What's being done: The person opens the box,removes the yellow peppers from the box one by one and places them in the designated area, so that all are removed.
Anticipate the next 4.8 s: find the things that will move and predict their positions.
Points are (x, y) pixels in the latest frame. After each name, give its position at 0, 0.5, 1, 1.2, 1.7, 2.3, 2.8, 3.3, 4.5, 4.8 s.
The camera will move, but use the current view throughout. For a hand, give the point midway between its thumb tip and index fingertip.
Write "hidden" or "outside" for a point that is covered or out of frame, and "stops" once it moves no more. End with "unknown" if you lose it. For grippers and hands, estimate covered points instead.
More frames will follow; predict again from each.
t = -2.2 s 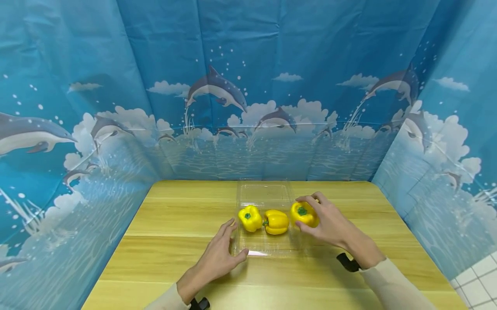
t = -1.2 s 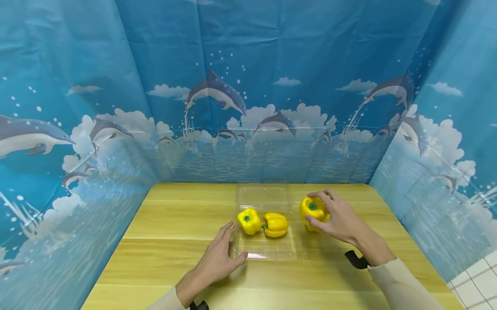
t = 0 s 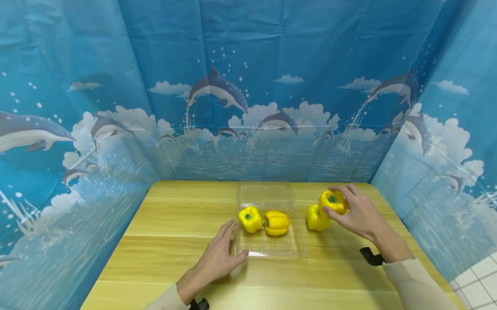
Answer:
yellow bell pepper: (332, 203) (340, 204) (344, 206) (345, 209) (345, 216) (343, 219) (342, 220) (342, 221) (344, 224) (345, 226)
right hand: (334, 199) (341, 199) (346, 202) (347, 204) (347, 211) (346, 213) (345, 215) (346, 216) (310, 208) (284, 213)

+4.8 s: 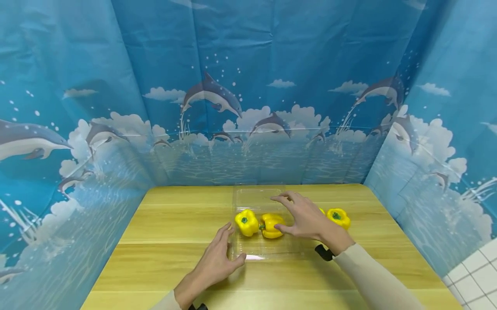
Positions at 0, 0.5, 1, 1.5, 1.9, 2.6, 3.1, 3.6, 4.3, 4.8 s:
yellow bell pepper: (247, 223) (247, 223) (247, 223) (248, 222) (253, 218) (290, 199) (319, 194) (341, 195) (339, 206) (333, 218)
right hand: (280, 213) (253, 219) (250, 224) (250, 223) (257, 218) (294, 197) (324, 191) (346, 191) (344, 200) (337, 214)

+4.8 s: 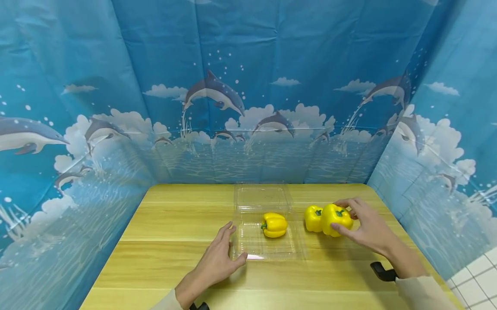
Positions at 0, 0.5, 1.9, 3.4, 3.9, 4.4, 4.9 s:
yellow bell pepper: (336, 220) (328, 230) (322, 242) (324, 247) stops
right hand: (340, 215) (332, 225) (326, 238) (319, 230) (304, 227) (290, 225) (280, 224)

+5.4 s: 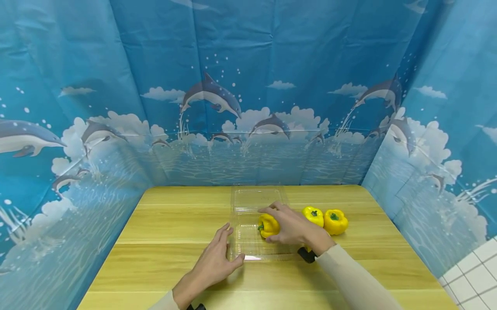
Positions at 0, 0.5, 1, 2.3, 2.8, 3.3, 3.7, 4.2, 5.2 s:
yellow bell pepper: (270, 226) (269, 228) (268, 231) (267, 229) (267, 229) (268, 226) (271, 224) (276, 221) (289, 215)
right hand: (269, 226) (269, 229) (270, 233) (270, 230) (270, 229) (272, 226) (275, 223) (280, 221) (293, 216)

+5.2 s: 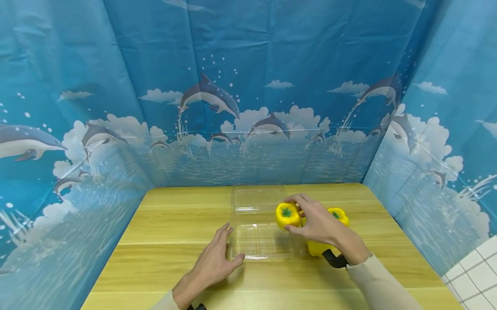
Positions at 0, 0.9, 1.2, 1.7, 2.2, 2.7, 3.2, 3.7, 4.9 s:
yellow bell pepper: (288, 215) (307, 212) (311, 212) (319, 212) (325, 212) (332, 213) (339, 216) (344, 220) (348, 233)
right hand: (292, 216) (310, 211) (316, 210) (323, 210) (330, 210) (337, 210) (344, 213) (348, 216) (353, 229)

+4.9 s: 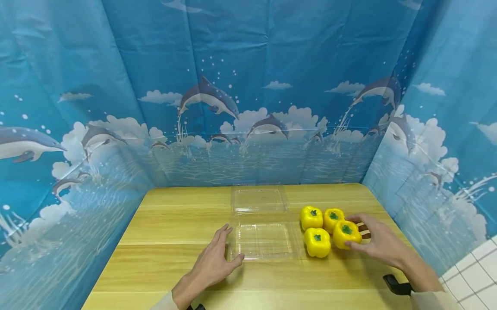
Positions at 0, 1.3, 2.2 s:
right hand: (352, 230) (349, 239) (348, 240)

